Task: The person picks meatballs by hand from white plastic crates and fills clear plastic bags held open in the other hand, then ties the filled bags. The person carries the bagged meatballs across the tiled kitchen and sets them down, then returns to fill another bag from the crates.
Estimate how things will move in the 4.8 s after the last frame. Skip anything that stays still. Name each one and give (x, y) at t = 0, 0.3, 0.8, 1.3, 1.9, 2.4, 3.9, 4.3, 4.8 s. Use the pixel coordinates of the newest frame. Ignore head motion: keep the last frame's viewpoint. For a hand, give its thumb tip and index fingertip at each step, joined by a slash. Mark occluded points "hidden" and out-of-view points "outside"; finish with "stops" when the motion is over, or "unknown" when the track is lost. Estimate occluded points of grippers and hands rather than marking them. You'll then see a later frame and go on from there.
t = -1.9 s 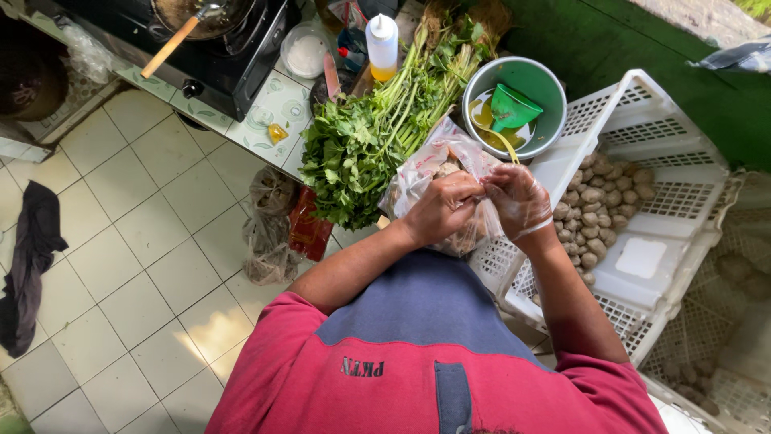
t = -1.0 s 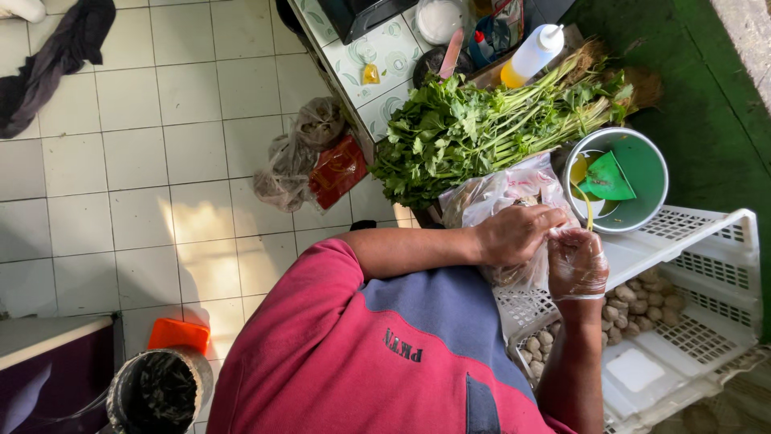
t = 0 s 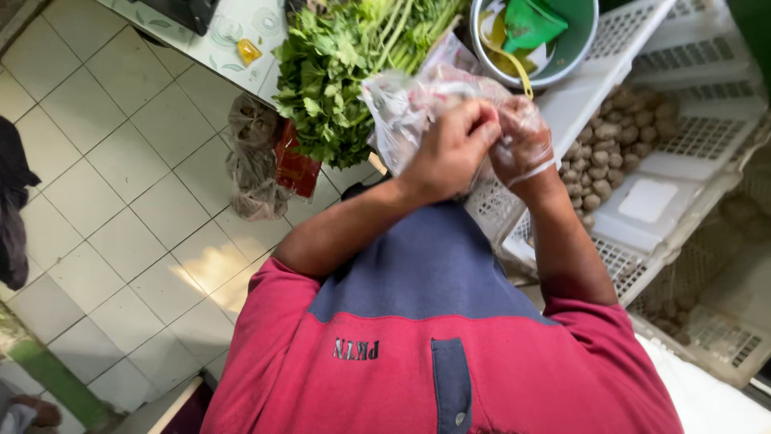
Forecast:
clear plastic bag of meatballs: (431, 127) (441, 142) (446, 113) (441, 88) (344, 163) (288, 295) (255, 149) (255, 123) (255, 123)
left hand: (495, 127)/(494, 125) (406, 108)/(373, 77) (482, 154)/(482, 105) (468, 149)/(472, 106) (291, 404)/(280, 330) (274, 373)/(234, 345) unknown
right hand: (487, 133)/(486, 115) (497, 116)/(495, 115) (520, 100)/(510, 87) (531, 75)/(540, 85) (360, 196)/(362, 195) (243, 327)/(241, 327) (174, 153)/(178, 147) (239, 200)/(248, 190) (382, 257)/(389, 256)

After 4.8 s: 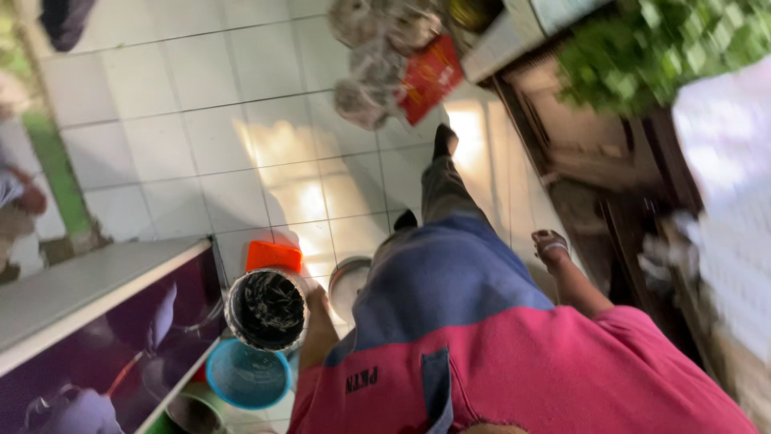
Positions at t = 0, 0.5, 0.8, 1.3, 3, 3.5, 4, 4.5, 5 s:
left hand: (323, 273)/(324, 276) (410, 197)/(409, 196) (602, 233)/(595, 208) outside outside outside outside outside outside
right hand: (522, 222)/(521, 225) (580, 319)/(582, 313) (660, 365)/(671, 365) outside unknown

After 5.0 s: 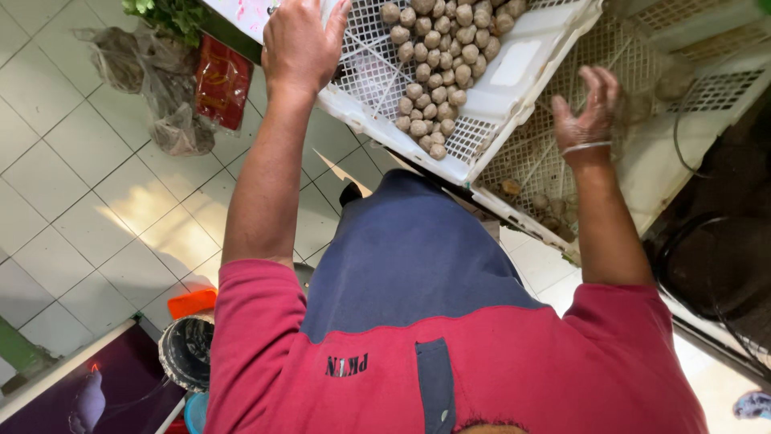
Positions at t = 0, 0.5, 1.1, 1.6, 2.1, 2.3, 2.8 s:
medium grey meatball: (423, 5) (423, 5) (423, 5) (363, 27) stops
medium grey meatball: hidden hidden hidden hidden (442, 28) (438, 22) (404, 50)
left hand: (347, 3)/(322, 8) outside outside/(325, 1) outside/(320, 6) outside/(318, 9) outside/(317, 6) outside/(317, 2)
right hand: (558, 95)/(588, 62) (425, 18)/outside (416, 17)/outside (401, 24)/(394, 5) (449, 14)/outside (442, 37)/(442, 10) (404, 65)/(394, 34)

